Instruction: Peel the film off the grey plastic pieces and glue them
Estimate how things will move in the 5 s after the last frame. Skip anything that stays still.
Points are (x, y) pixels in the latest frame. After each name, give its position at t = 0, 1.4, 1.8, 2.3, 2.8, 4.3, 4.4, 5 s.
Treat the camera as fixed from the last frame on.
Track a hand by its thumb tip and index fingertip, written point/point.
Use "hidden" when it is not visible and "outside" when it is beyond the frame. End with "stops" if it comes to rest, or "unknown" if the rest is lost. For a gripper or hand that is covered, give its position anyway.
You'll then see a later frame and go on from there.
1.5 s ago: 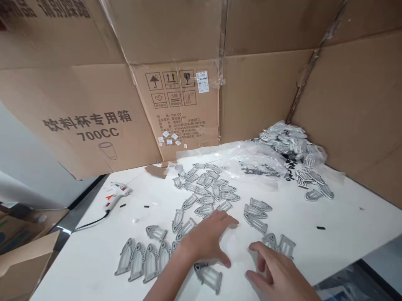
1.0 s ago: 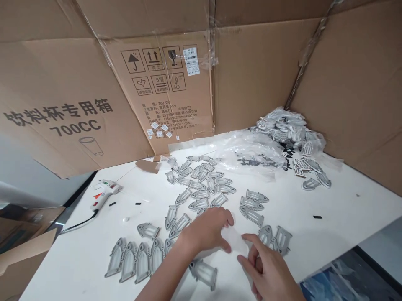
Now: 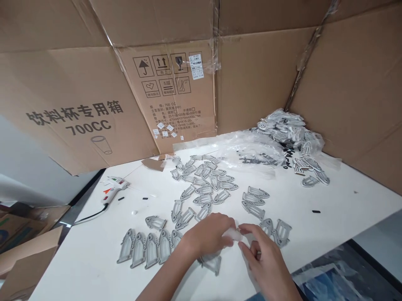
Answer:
stack of translucent film pieces: (234, 235) (187, 202) (193, 202) (200, 203) (213, 190) (213, 201) stops
left hand: (232, 245)/(234, 236) (191, 202)/(191, 194) (200, 206)/(204, 213) (199, 191)/(202, 183) (190, 254)/(191, 235) (149, 218)/(157, 216) (152, 219)/(157, 218) (159, 227)/(154, 228)
right hand: (242, 239)/(239, 233) (195, 189)/(182, 201) (202, 199)/(191, 203) (203, 188)/(199, 192) (214, 180)/(211, 182) (212, 185)/(208, 196) (210, 186)/(207, 197) (214, 188)/(207, 199)

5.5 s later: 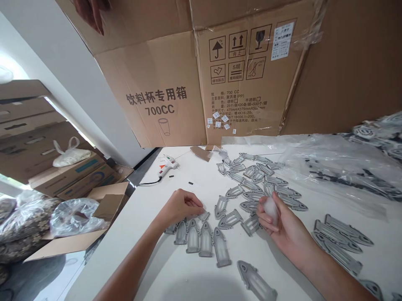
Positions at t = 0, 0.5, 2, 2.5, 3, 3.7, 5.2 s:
stack of translucent film pieces: (271, 210) (270, 210) (275, 205) (275, 205) (275, 205) (275, 206) (278, 205)
left hand: (205, 212)/(202, 210) (206, 212)/(202, 209) (231, 252)/(234, 250) (230, 195)/(228, 194) (219, 201)/(225, 205) (216, 207)/(224, 211) (267, 296)/(272, 288)
right hand: (269, 190)/(263, 201) (269, 192)/(262, 202) (276, 188)/(269, 199) (275, 187)/(269, 197) (276, 188)/(269, 198) (275, 188)/(269, 198) (279, 185)/(273, 198)

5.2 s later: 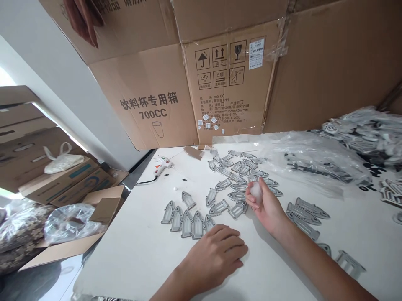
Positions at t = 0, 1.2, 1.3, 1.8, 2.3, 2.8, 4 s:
stack of translucent film pieces: (256, 192) (254, 194) (253, 195) (243, 200) (237, 197) (237, 200) (265, 184)
grey pointed plastic piece: (211, 196) hidden hidden (193, 204) (192, 194) stops
left hand: (244, 261)/(249, 255) (214, 208)/(224, 197) (215, 209)/(223, 198) (199, 206)/(203, 202) (245, 203)/(237, 196) (236, 199)/(231, 199) (221, 199)/(224, 201)
right hand: (257, 176)/(252, 187) (253, 179)/(248, 190) (254, 178)/(248, 189) (241, 183)/(239, 196) (237, 181)/(236, 198) (234, 183)/(233, 198) (259, 171)/(261, 180)

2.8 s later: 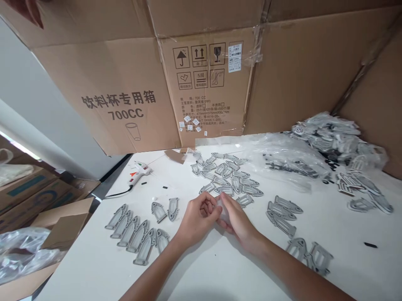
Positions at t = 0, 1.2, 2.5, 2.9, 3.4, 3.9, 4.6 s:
stack of translucent film pieces: (222, 209) (249, 190) (242, 202) (243, 202) (241, 203) (239, 207) (234, 212)
grey pointed plastic piece: hidden (204, 217) (203, 212) (204, 213) (205, 212) (198, 209) (188, 205)
grey pointed plastic piece: (222, 218) (222, 218) (222, 218) (222, 218) (222, 218) (217, 220) (216, 225)
left hand: (221, 208)/(216, 209) (206, 209)/(209, 210) (205, 208)/(207, 210) (204, 208)/(207, 209) (205, 209)/(209, 209) (195, 204)/(195, 211) (236, 233)/(228, 227)
right hand: (218, 192)/(218, 206) (243, 176)/(244, 185) (236, 189)/(237, 201) (236, 189)/(238, 200) (234, 192)/(238, 207) (228, 201)/(234, 214) (223, 210)/(230, 219)

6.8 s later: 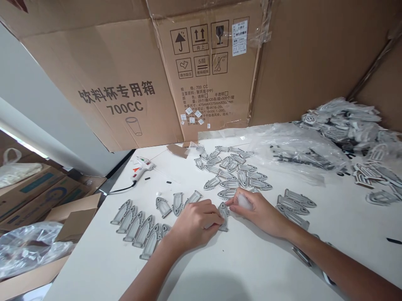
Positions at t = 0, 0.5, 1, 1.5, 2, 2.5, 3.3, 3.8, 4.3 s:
grey pointed plastic piece: (223, 216) (222, 215) (222, 216) (207, 205) (195, 195) stops
grey pointed plastic piece: (227, 193) (227, 193) (227, 193) (228, 202) (226, 217) stops
left hand: (216, 221)/(224, 227) (213, 223)/(221, 227) (220, 229)/(222, 229) (208, 213)/(205, 218) (206, 206)/(205, 211) (240, 234)/(234, 224) (220, 209)/(226, 206) (227, 213)/(225, 211) (226, 212)/(224, 214)
right hand: (231, 205)/(237, 209) (229, 208)/(236, 211) (229, 208)/(235, 210) (233, 200)/(241, 206) (231, 204)/(238, 206) (229, 217)/(240, 216) (232, 200)/(239, 205) (232, 210)/(235, 212) (231, 210)/(234, 214)

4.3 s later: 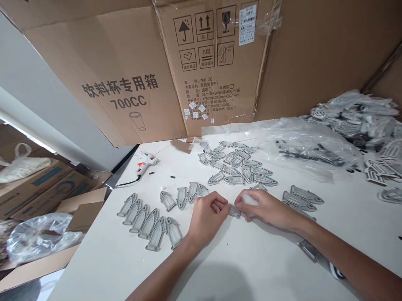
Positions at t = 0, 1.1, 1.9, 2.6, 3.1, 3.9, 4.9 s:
stack of translucent film pieces: (249, 200) (255, 186) (251, 197) (247, 206) (247, 199) (253, 193) (252, 195)
grey pointed plastic piece: (233, 212) (228, 213) (228, 212) (197, 212) (197, 212) hidden hidden
left hand: (230, 207)/(228, 208) (234, 213)/(223, 220) (237, 217)/(235, 203) (236, 217)/(242, 213) (234, 205)/(230, 207) (231, 202)/(228, 196) (230, 207)/(232, 209)
right hand: (235, 204)/(238, 209) (243, 184)/(242, 183) (234, 205)/(245, 205) (232, 210)/(243, 215) (235, 199)/(241, 207) (241, 194)/(249, 203) (243, 199)/(247, 206)

